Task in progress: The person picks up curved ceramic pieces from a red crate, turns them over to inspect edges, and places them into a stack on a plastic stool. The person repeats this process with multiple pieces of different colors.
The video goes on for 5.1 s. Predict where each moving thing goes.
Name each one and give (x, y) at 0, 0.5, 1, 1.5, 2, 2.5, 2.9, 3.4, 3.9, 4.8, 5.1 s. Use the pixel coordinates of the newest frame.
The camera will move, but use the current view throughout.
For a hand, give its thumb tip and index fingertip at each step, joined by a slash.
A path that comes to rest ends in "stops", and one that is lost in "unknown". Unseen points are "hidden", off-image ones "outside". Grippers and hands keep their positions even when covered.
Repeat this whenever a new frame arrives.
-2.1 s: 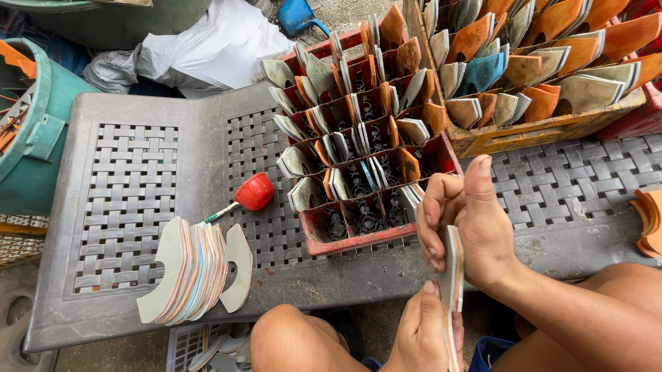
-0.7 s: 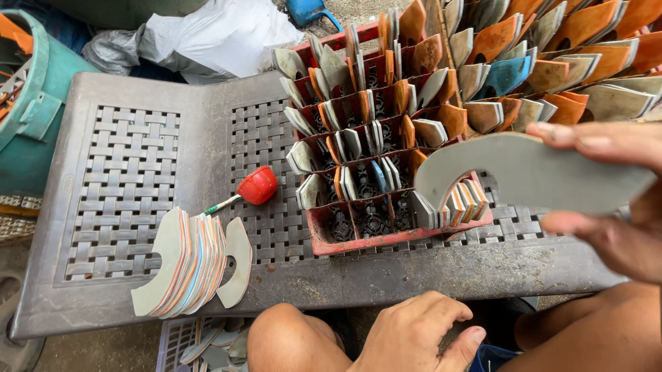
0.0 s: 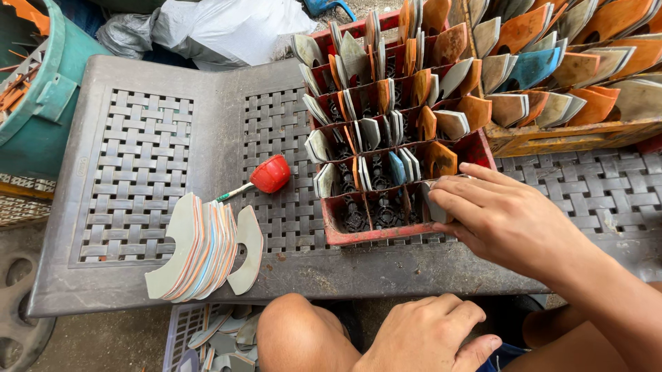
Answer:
orange curved piece: (442, 160) (442, 160) (442, 160) (442, 160) (440, 163) (493, 123) (449, 154) (500, 154) (507, 149) (605, 258) (525, 237)
gray curved piece: (414, 164) (414, 164) (414, 164) (414, 164) (414, 164) (414, 164) (414, 164) (413, 162) (424, 162) (491, 274) (434, 242)
left hand: (494, 349)/(475, 321) (488, 354)/(467, 325) (488, 355)/(469, 324) (480, 353)/(461, 321) (477, 348)/(457, 320) (476, 351)/(454, 323) (479, 353)/(454, 326) (477, 356)/(453, 327) (478, 357)/(454, 329) (450, 295)/(416, 243) (451, 271)/(442, 252)
right hand: (445, 229)/(435, 193) (442, 231)/(433, 193) (445, 221)/(436, 186) (459, 202)/(466, 161) (451, 181)/(438, 148) (499, 161)/(494, 109) (426, 182)/(430, 141) (424, 181)/(415, 149) (430, 187)/(428, 150) (550, 299)/(530, 224) (486, 249)/(472, 186)

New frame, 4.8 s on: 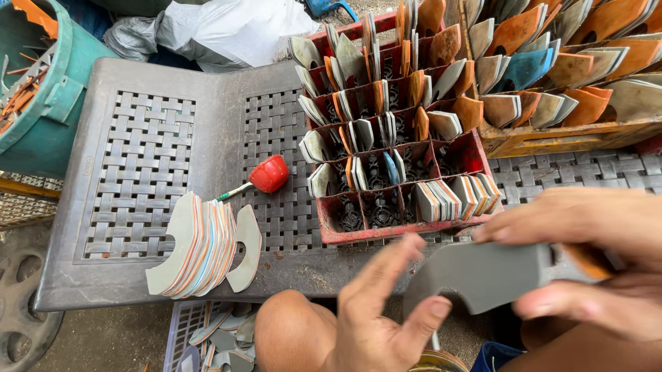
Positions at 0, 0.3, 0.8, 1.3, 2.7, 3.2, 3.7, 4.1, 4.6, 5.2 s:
orange curved piece: (588, 258) (513, 238) (466, 261) (438, 266) (441, 265) (435, 274) (436, 260) (435, 257) (430, 257) (435, 259)
gray curved piece: (478, 274) (428, 242) (449, 250) (430, 266) (435, 265) (429, 273) (429, 260) (430, 257) (425, 256) (430, 259)
left hand: (439, 294)/(408, 242) (443, 271)/(436, 252) (457, 276)/(454, 250) (444, 274)/(454, 265) (437, 275)/(451, 258) (435, 277)/(454, 268) (443, 275)/(457, 264) (439, 272)/(444, 250) (431, 266)/(441, 252) (446, 284)/(456, 273)
right hand: (536, 299)/(517, 224) (474, 249)/(465, 187) (427, 272)/(443, 209) (450, 270)/(428, 165) (437, 237)/(414, 191) (436, 281)/(411, 173) (431, 266)/(416, 161) (423, 245)/(397, 197) (418, 251)/(395, 202) (422, 246)/(403, 197)

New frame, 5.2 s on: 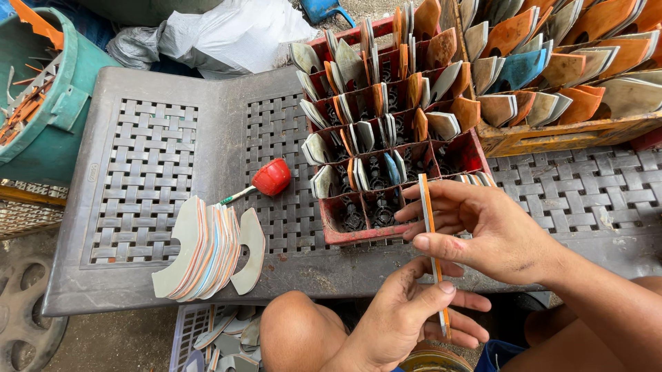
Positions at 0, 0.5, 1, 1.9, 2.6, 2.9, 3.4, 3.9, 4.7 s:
orange curved piece: (435, 256) (451, 270) (491, 266) (493, 277) (473, 284) (479, 290) (363, 245) (369, 245) (398, 258)
gray curved piece: (430, 256) (442, 266) (472, 263) (488, 267) (465, 274) (472, 279) (355, 245) (364, 245) (393, 259)
stained gray curved piece: (399, 166) (399, 166) (399, 166) (399, 166) (399, 166) (399, 166) (399, 166) (407, 166) (460, 229)
left hand: (447, 281)/(456, 270) (417, 282)/(476, 303) (465, 329)/(485, 298) (452, 308)/(485, 299) (423, 272)/(459, 274) (448, 273)/(475, 283) (348, 252)/(383, 239) (371, 256)/(378, 233) (405, 266)/(404, 236)
right hand: (423, 243)/(403, 197) (448, 189)/(434, 206) (498, 156)/(463, 220) (577, 138)/(499, 228) (533, 150)/(482, 229) (533, 183)/(473, 227) (414, 180)/(406, 139) (425, 186)/(411, 151) (509, 225)/(474, 175)

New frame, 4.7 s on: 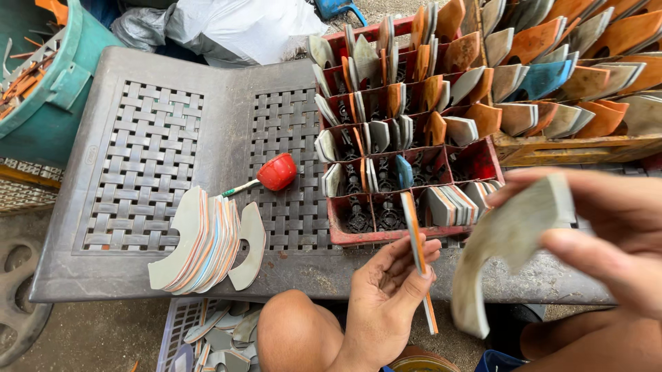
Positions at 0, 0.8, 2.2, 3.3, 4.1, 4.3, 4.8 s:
orange curved piece: (419, 260) (463, 276) (462, 286) (465, 291) (458, 278) stops
gray curved piece: (414, 260) (456, 273) (457, 285) (458, 291) (452, 278) stops
stained gray curved piece: (502, 236) (474, 276) (471, 285) (475, 291) (469, 279) stops
left hand: (428, 269)/(426, 238) (461, 283)/(458, 257) (467, 293)/(470, 280) (469, 294)/(474, 288) (460, 288)/(468, 276) (467, 293)/(474, 281) (468, 297)/(483, 279)
right hand: (547, 236)/(512, 181) (479, 257)/(460, 211) (474, 278)/(452, 187) (456, 295)/(434, 198) (465, 265)/(433, 192) (462, 285)/(435, 192) (455, 278)/(433, 196)

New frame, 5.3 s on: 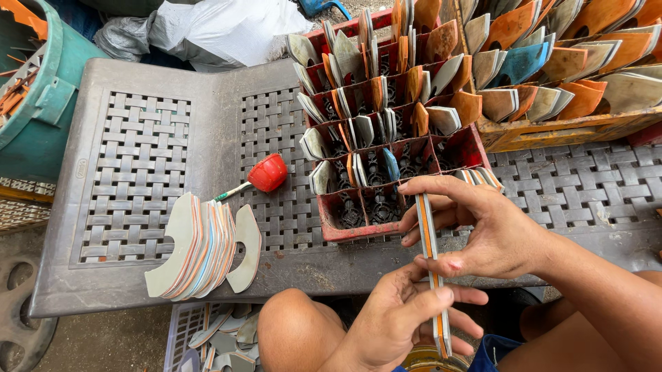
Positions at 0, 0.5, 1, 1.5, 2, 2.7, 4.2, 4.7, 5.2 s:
orange curved piece: (433, 271) (428, 268) (425, 266) (432, 264) (438, 275) (445, 277) (498, 272) (442, 252) (435, 264)
gray curved piece: (428, 271) (423, 268) (419, 266) (427, 264) (433, 275) (440, 277) (483, 271) (434, 256) (430, 265)
stained gray curved piece: (439, 271) (433, 268) (430, 266) (437, 264) (443, 275) (450, 277) (505, 270) (457, 257) (452, 265)
left hand: (442, 291)/(457, 269) (444, 291)/(454, 266) (438, 282)/(451, 266) (442, 283)/(451, 266) (448, 294)/(459, 268) (455, 298)/(464, 271) (483, 307)/(491, 302) (456, 301)/(468, 307) (464, 301)/(463, 308)
right hand: (428, 270)/(403, 192) (422, 267)/(395, 181) (421, 270)/(392, 181) (424, 239)/(401, 206) (445, 271)/(413, 191) (445, 286)/(413, 194) (519, 126)/(486, 204) (523, 139)/(467, 205) (498, 147)/(474, 221)

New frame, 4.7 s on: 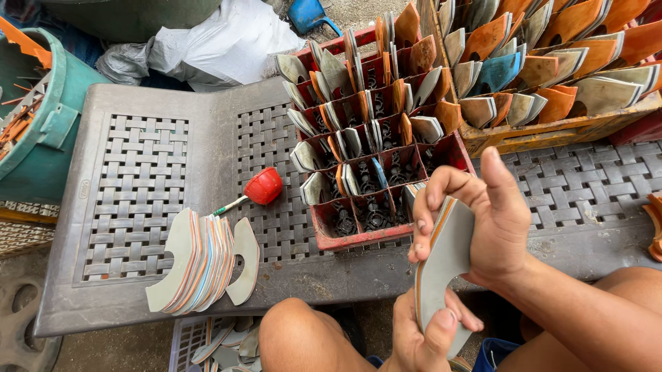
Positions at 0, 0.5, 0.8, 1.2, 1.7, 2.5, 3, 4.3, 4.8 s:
orange curved piece: (429, 258) (425, 271) (424, 272) (432, 279) (442, 288) (460, 294) (426, 229) (408, 207) (410, 208)
gray curved piece: (422, 262) (420, 272) (419, 273) (427, 280) (437, 288) (451, 292) (423, 225) (404, 208) (405, 209)
stained gray curved piece: (444, 263) (441, 271) (441, 272) (435, 262) (447, 288) (466, 293) (430, 229) (413, 207) (414, 209)
left hand: (446, 306)/(459, 312) (456, 306)/(456, 314) (454, 304)/(457, 308) (432, 279)/(456, 296) (426, 283)/(464, 305) (428, 281)/(460, 309) (371, 273)/(375, 253) (384, 284)/(386, 286) (387, 287)/(389, 289)
right hand: (497, 148)/(450, 212) (475, 157)/(457, 227) (466, 160)/(457, 227) (474, 150)/(445, 211) (453, 178)/(431, 230) (469, 209)/(445, 254) (465, 256)/(449, 195) (418, 234)/(407, 200) (415, 231)/(401, 191)

